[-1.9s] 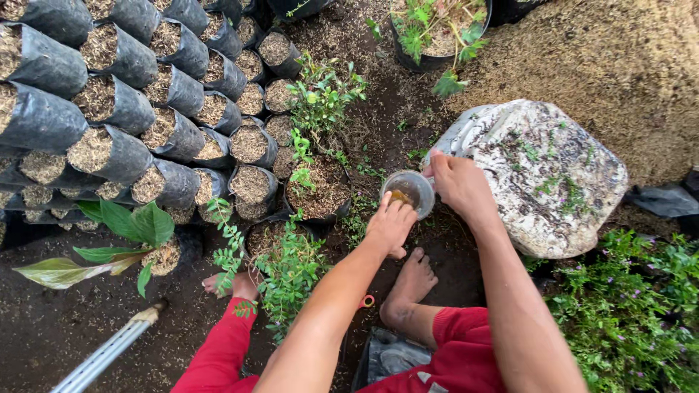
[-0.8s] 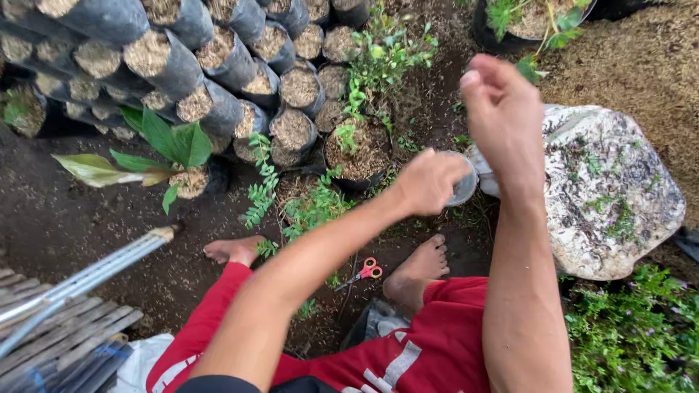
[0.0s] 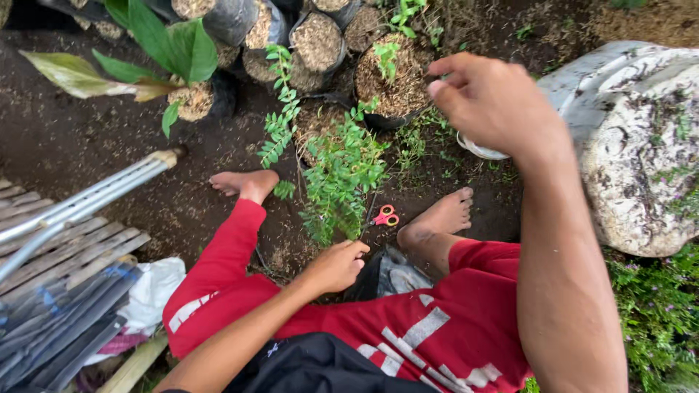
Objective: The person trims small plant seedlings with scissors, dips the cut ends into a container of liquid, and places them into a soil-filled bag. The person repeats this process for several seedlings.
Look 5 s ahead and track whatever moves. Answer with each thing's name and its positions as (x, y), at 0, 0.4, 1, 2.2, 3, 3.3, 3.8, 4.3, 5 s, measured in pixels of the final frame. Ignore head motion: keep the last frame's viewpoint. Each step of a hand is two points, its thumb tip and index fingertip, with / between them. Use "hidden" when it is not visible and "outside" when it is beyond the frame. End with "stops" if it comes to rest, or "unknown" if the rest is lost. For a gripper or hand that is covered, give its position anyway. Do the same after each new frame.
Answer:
pink-handled scissors: (382, 218) hidden hidden (339, 307) (337, 238) (367, 177) (348, 166) (346, 179) (353, 149)
leafy green cutting: (280, 66) (280, 66) (280, 66) (280, 66) (308, 49) (318, 49) (317, 47) (316, 37) (344, 46)
left hand: (363, 259)/(368, 247) (399, 215)/(400, 199) (377, 263)/(378, 252) (331, 307)/(328, 262) (345, 264)/(360, 246) (357, 188)/(388, 177) (349, 172)/(364, 161) (356, 192)/(366, 176) (356, 179)/(357, 152)
right hand: (436, 88)/(436, 70) (389, 93)/(391, 75) (301, 93)/(320, 70) (314, 93)/(316, 80) (322, 95)/(327, 93) (326, 93)/(338, 94) (324, 91)/(338, 94) (328, 86)/(340, 82) (385, 74)/(380, 58)

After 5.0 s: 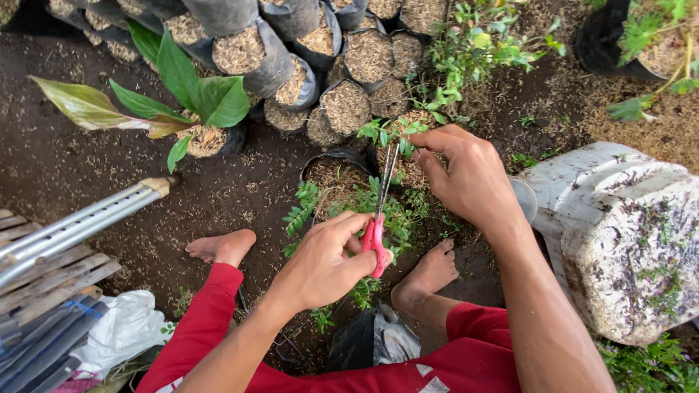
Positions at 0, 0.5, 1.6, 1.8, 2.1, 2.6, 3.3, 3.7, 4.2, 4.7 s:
pink-handled scissors: (378, 222) (392, 215) (401, 215) (402, 212) (375, 209) (282, 282) (293, 283) (88, 364) (480, 311) (205, 298)
leafy green cutting: (390, 132) (411, 141) (422, 157) (420, 161) (523, 164) (670, 249) (647, 238) stops
left hand: (382, 257)/(381, 226) (396, 250)/(396, 225) (409, 247)/(399, 234) (408, 246)/(399, 232) (374, 233)/(392, 208) (247, 300)/(317, 275) (267, 303)/(316, 275) outside/(141, 387) (397, 281)/(516, 277) (171, 328)/(232, 279)
right hand: (418, 155)/(414, 139) (441, 155)/(430, 141) (459, 168)/(443, 151) (461, 172)/(446, 153) (523, 186)/(518, 163) (645, 260)/(642, 255) (608, 250)/(616, 238) (535, 295)/(536, 287) (331, 330)/(326, 290) (377, 279)/(398, 262)

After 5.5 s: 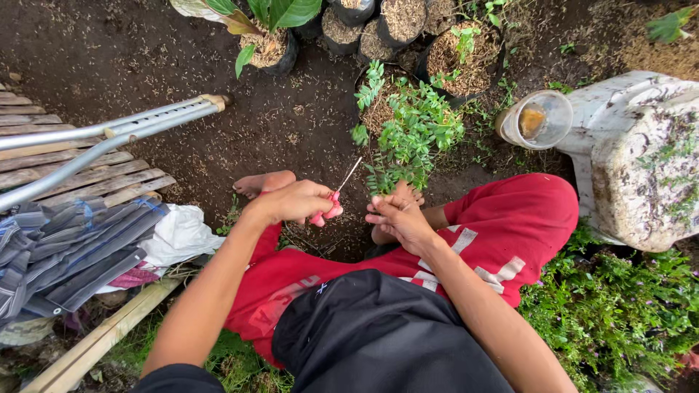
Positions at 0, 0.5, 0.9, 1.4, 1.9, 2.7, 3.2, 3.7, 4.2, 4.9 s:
pink-handled scissors: (334, 196) (346, 188) (324, 195) (288, 192) (274, 201) (315, 190) (323, 196) (344, 196) (372, 181) (335, 189)
leafy green cutting: (379, 180) (380, 183) (368, 196) (696, 180) (656, 150) hidden hidden hidden hidden hidden
leafy green cutting: hidden hidden hidden hidden hidden hidden (392, 177) (392, 179) (401, 173) (482, 177)
left hand: (334, 208)/(333, 216) (343, 199)/(338, 205) (317, 208)/(323, 210) (285, 211)/(299, 192) (271, 222)/(284, 201) (306, 197)/(333, 188) (310, 210)/(340, 194) (338, 202)/(360, 199) (362, 191)/(381, 184) (324, 207)/(348, 190)
right hand: (377, 201)/(374, 204) (378, 203)/(376, 206) (374, 220)/(373, 220) (698, 192)/(698, 178) (681, 168)/(666, 137) (390, 201)/(390, 208) (391, 167)/(394, 156) (404, 157)/(395, 160) (413, 162)/(407, 163) (499, 161)/(482, 160)

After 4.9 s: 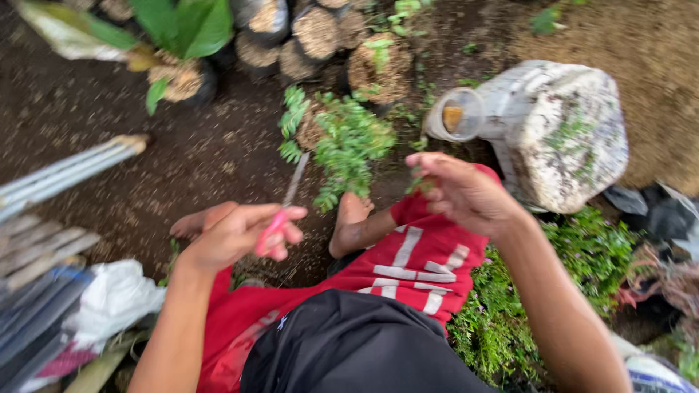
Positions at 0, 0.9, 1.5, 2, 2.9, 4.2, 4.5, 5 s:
pink-handled scissors: (282, 215) (241, 236) (271, 209) (279, 225) (324, 210) (257, 238) (255, 223) (246, 234)
leafy green cutting: (419, 178) (560, 129) hidden hidden hidden hidden hidden hidden
leafy green cutting: hidden hidden hidden (337, 191) (361, 193) (448, 209) (598, 141) (566, 131)
left hand: (272, 236)/(295, 213) (237, 256)/(254, 231) (266, 227)/(290, 203) (276, 238)/(297, 222) (321, 219)/(331, 214) (258, 251)/(273, 234) (254, 241)/(267, 222) (246, 248)/(258, 233)
right hand: (431, 161)/(416, 162) (567, 147)/(552, 133) (472, 174)/(471, 167) (338, 182)/(336, 182) (354, 188)/(353, 183) (455, 227)/(446, 222) (576, 154)/(586, 155) (585, 129)/(604, 108)

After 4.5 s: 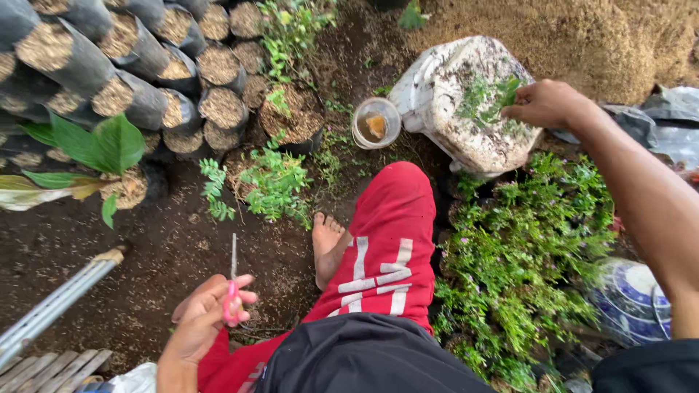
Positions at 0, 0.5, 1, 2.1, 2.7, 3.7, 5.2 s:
pink-handled scissors: (233, 287) (230, 300) (237, 274) (261, 221) (263, 219) (243, 280) (268, 277)
leafy green cutting: (505, 96) (480, 97) hidden hidden hidden hidden hidden
leafy green cutting: hidden hidden hidden (284, 220) (291, 224) (478, 91) hidden
left hand: (235, 304)/(246, 282) (232, 313)/(243, 295) (232, 281)/(250, 261) (266, 221)/(273, 225) (265, 221)/(274, 216) (248, 298)/(251, 276) (272, 291)/(275, 267)
right hand: (490, 115)/(505, 111) (494, 89)/(502, 65) (343, 244)/(340, 245) (276, 204)/(274, 204) (282, 210)/(281, 213) (487, 108)/(489, 106) (297, 206)/(305, 194)

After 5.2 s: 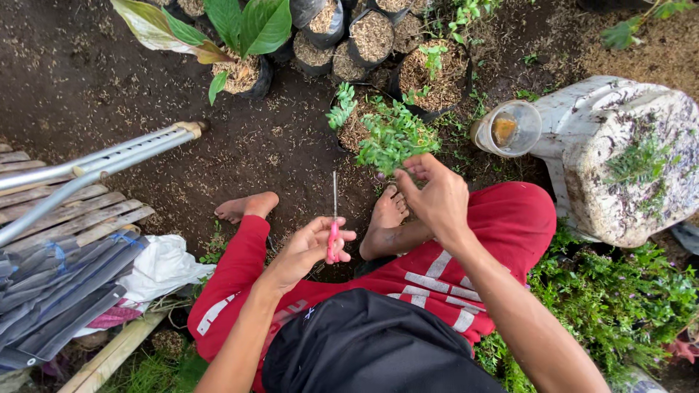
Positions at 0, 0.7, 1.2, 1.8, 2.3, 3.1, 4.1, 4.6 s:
pink-handled scissors: (334, 226) (335, 215) (353, 204) (365, 200) (369, 196) (374, 195) (290, 213) (297, 223)
leafy green cutting: (390, 164) (371, 186) (395, 181) (408, 180) (410, 179) (410, 178) (641, 157) (621, 157)
left hand: (335, 242)/(342, 219) (329, 231)/(346, 211) (348, 212)/(363, 205) (360, 210)/(374, 199) (365, 206)/(379, 194) (370, 206)/(385, 192) (282, 227)/(298, 208) (293, 241)/(305, 218)
right hand: (397, 175)/(409, 166) (374, 210)/(384, 200) (405, 195)/(411, 186) (415, 195)/(419, 186) (417, 195)/(421, 186) (418, 195)/(422, 187) (647, 180)/(643, 169) (658, 163)/(630, 151)

